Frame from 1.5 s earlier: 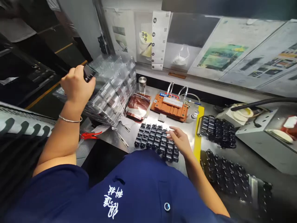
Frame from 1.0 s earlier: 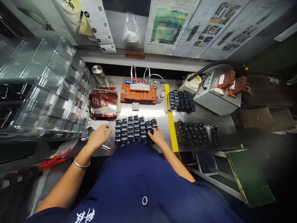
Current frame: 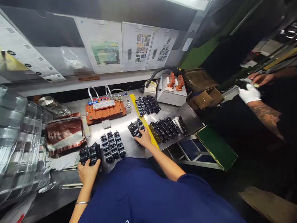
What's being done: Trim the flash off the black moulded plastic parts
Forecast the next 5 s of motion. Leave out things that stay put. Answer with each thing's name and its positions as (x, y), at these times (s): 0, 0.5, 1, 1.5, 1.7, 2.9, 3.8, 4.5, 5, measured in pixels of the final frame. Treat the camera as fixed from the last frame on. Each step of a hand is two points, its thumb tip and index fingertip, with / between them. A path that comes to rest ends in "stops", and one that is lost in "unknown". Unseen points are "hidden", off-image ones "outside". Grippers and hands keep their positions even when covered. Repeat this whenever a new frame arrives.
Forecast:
bunch of black moulded parts: (90, 154) (94, 142) (95, 141) (93, 141) (94, 140) (92, 143) (84, 148) (86, 146) (88, 156)
bunch of black moulded parts: (136, 129) (128, 125) (125, 126) (124, 125) (124, 125) (125, 132) (124, 131) (123, 133) (126, 137)
left hand: (99, 158)/(91, 158) (101, 151)/(94, 148) (102, 150)/(94, 148) (101, 151)/(93, 147) (101, 152)/(93, 148) (96, 156)/(87, 150) (93, 159)/(85, 154) (93, 156)/(86, 153) (95, 161)/(87, 161)
right hand: (134, 138)/(137, 132) (125, 139)/(128, 129) (122, 141)/(125, 131) (120, 142)/(123, 133) (120, 142)/(123, 133) (118, 146)/(121, 137) (119, 148)/(122, 138) (119, 152)/(121, 140) (125, 154)/(122, 140)

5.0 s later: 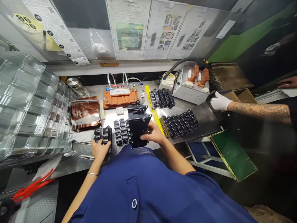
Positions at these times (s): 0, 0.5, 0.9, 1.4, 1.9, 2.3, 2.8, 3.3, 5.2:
bunch of black moulded parts: (139, 125) (144, 128) (141, 133) (147, 129) (147, 129) (147, 129) (147, 129) (147, 129) (145, 129)
black moulded plastic part: hidden hidden hidden (83, 178) outside outside outside outside hidden
slim metal trimming knife: (86, 157) (86, 157) (86, 157) (86, 157) (75, 163) outside outside outside (90, 149)
left hand: (109, 141)/(102, 140) (111, 138)/(106, 136) (123, 142)/(120, 140) (78, 186)/(81, 181) outside outside outside outside (106, 135)/(106, 136)
right hand: (140, 138)/(137, 126) (141, 132)/(145, 127) (137, 134)/(140, 131) (94, 184)/(92, 176) (74, 168)/(73, 166) outside outside outside (147, 133)/(149, 132)

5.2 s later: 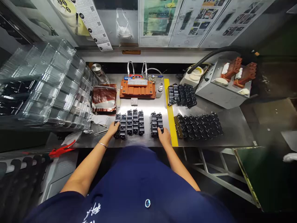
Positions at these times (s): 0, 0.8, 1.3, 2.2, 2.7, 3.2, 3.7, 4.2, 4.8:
amber film strip: hidden (103, 94) (106, 97) (126, 96) (132, 91) (158, 91) (157, 93) (153, 92) (136, 83)
left hand: (119, 122)/(118, 123) (106, 109)/(106, 104) (100, 100)/(102, 102) (128, 105)/(130, 108) (120, 96)/(120, 97) (102, 92)/(96, 89) (160, 75)/(162, 77) (160, 78)/(162, 81) (126, 84)/(127, 85)
right hand: (158, 129)/(161, 128) (113, 97)/(116, 99) (118, 94)/(121, 97) (126, 105)/(127, 107) (138, 97)/(139, 99) (158, 95)/(156, 96) (161, 98)/(160, 99) (156, 95)/(155, 96) (145, 85)/(147, 86)

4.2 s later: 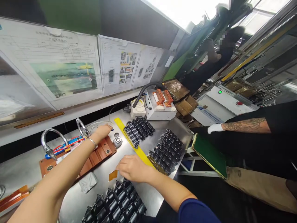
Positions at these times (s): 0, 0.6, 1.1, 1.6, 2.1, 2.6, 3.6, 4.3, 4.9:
amber film strip: (113, 175) (74, 169) (76, 157) (76, 156) (76, 156) (75, 158) hidden hidden hidden
black moulded plastic part: hidden (129, 196) (129, 196) (129, 196) (129, 196) (130, 196) (82, 154) (81, 159) outside
left hand: (109, 130)/(113, 132) (48, 182)/(54, 183) (61, 168)/(56, 175) (60, 166)/(53, 172) (62, 166)/(55, 171) (39, 207)/(39, 209) (69, 170)/(72, 164) (68, 176)/(58, 175) outside
right hand: (119, 172)/(118, 172) (93, 156)/(96, 154) (96, 149)/(98, 149) (96, 148)/(97, 148) (94, 148)/(97, 149) (129, 211)/(131, 199) (107, 135)/(108, 131) (95, 163)/(94, 150) outside

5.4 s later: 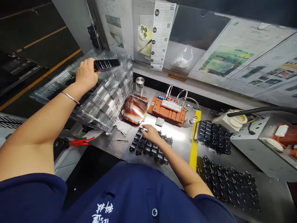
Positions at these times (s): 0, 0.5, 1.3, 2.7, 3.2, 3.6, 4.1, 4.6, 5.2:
black moulded plastic part: (105, 64) (112, 69) stops
amber film strip: hidden (131, 115) (149, 124) (176, 112) (174, 106) (202, 115) (223, 125) (193, 120) (173, 106)
left hand: (101, 71)/(98, 63) (126, 114)/(125, 112) (148, 128)/(148, 132) (169, 106)/(168, 110) (163, 105)/(163, 105) (195, 107)/(194, 108) (197, 108)/(197, 111) (199, 116)/(192, 121) (165, 104)/(162, 104)
right hand: (142, 130)/(140, 126) (137, 119)/(136, 115) (148, 126)/(148, 131) (186, 115)/(187, 116) (182, 112)/(183, 112) (204, 125)/(201, 125) (225, 136)/(219, 135) (201, 123)/(199, 122) (180, 112)/(182, 113)

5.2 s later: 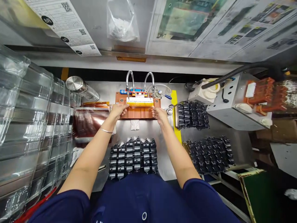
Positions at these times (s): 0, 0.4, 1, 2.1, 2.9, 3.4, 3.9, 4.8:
black moulded plastic part: (154, 155) (154, 155) (154, 155) (139, 112) (140, 104) (139, 121) (96, 146) (87, 165)
small white cloth pad: (135, 125) (135, 125) (135, 125) (135, 125) (135, 125) (134, 125) (133, 125) (170, 110)
left hand: (130, 105)/(125, 107) (129, 104)/(124, 105) (129, 105)/(124, 105) (134, 122)/(135, 119) (133, 110)/(135, 109) (131, 128)/(126, 119) (93, 168)/(85, 165) (49, 205)/(69, 189)
right hand: (152, 108)/(153, 109) (151, 106)/(153, 107) (151, 106)/(152, 107) (142, 121)/(137, 115) (170, 94)/(168, 94) (152, 129)/(150, 118) (132, 132)/(135, 127) (167, 120)/(171, 113)

